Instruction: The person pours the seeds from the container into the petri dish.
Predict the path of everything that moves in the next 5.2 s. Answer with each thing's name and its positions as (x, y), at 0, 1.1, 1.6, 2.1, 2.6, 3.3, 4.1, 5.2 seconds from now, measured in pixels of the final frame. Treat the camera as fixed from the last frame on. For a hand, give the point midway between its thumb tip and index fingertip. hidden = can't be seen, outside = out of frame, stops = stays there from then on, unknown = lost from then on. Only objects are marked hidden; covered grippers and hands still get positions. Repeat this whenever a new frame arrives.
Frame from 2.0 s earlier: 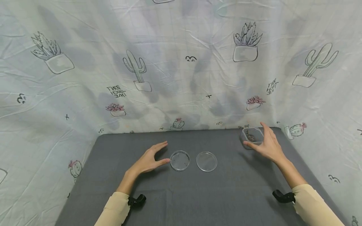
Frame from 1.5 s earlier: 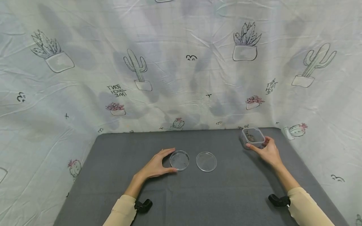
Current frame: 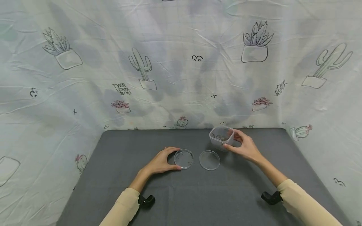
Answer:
square translucent plastic seed container: (222, 137) (199, 150) (197, 151) (195, 151) (191, 151) (185, 154) (184, 155) (188, 154)
right hand: (227, 138) (200, 150) (196, 150) (194, 149) (189, 149) (181, 152) (180, 154) (185, 153)

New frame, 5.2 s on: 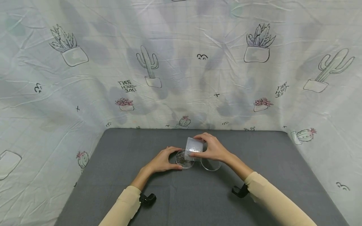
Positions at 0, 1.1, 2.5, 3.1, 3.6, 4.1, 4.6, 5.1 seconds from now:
square translucent plastic seed container: (194, 148) (246, 139) (259, 140) stops
right hand: (191, 147) (252, 139) (264, 150) (254, 160) (224, 162) (216, 163) (213, 161) (208, 159)

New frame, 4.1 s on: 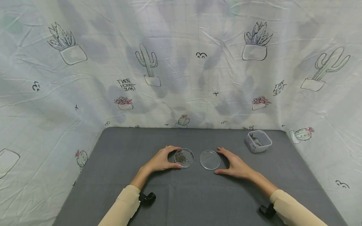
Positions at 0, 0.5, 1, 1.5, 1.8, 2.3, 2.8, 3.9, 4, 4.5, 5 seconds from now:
clear round petri dish lid: (210, 159) (208, 158) (204, 157) (203, 155) (202, 153) (197, 152) (192, 151) (187, 153) (187, 154) (185, 155) (183, 156)
right hand: (215, 162) (212, 160) (207, 158) (206, 155) (204, 152) (195, 149) (189, 149) (181, 153) (181, 154) (180, 154) (178, 155)

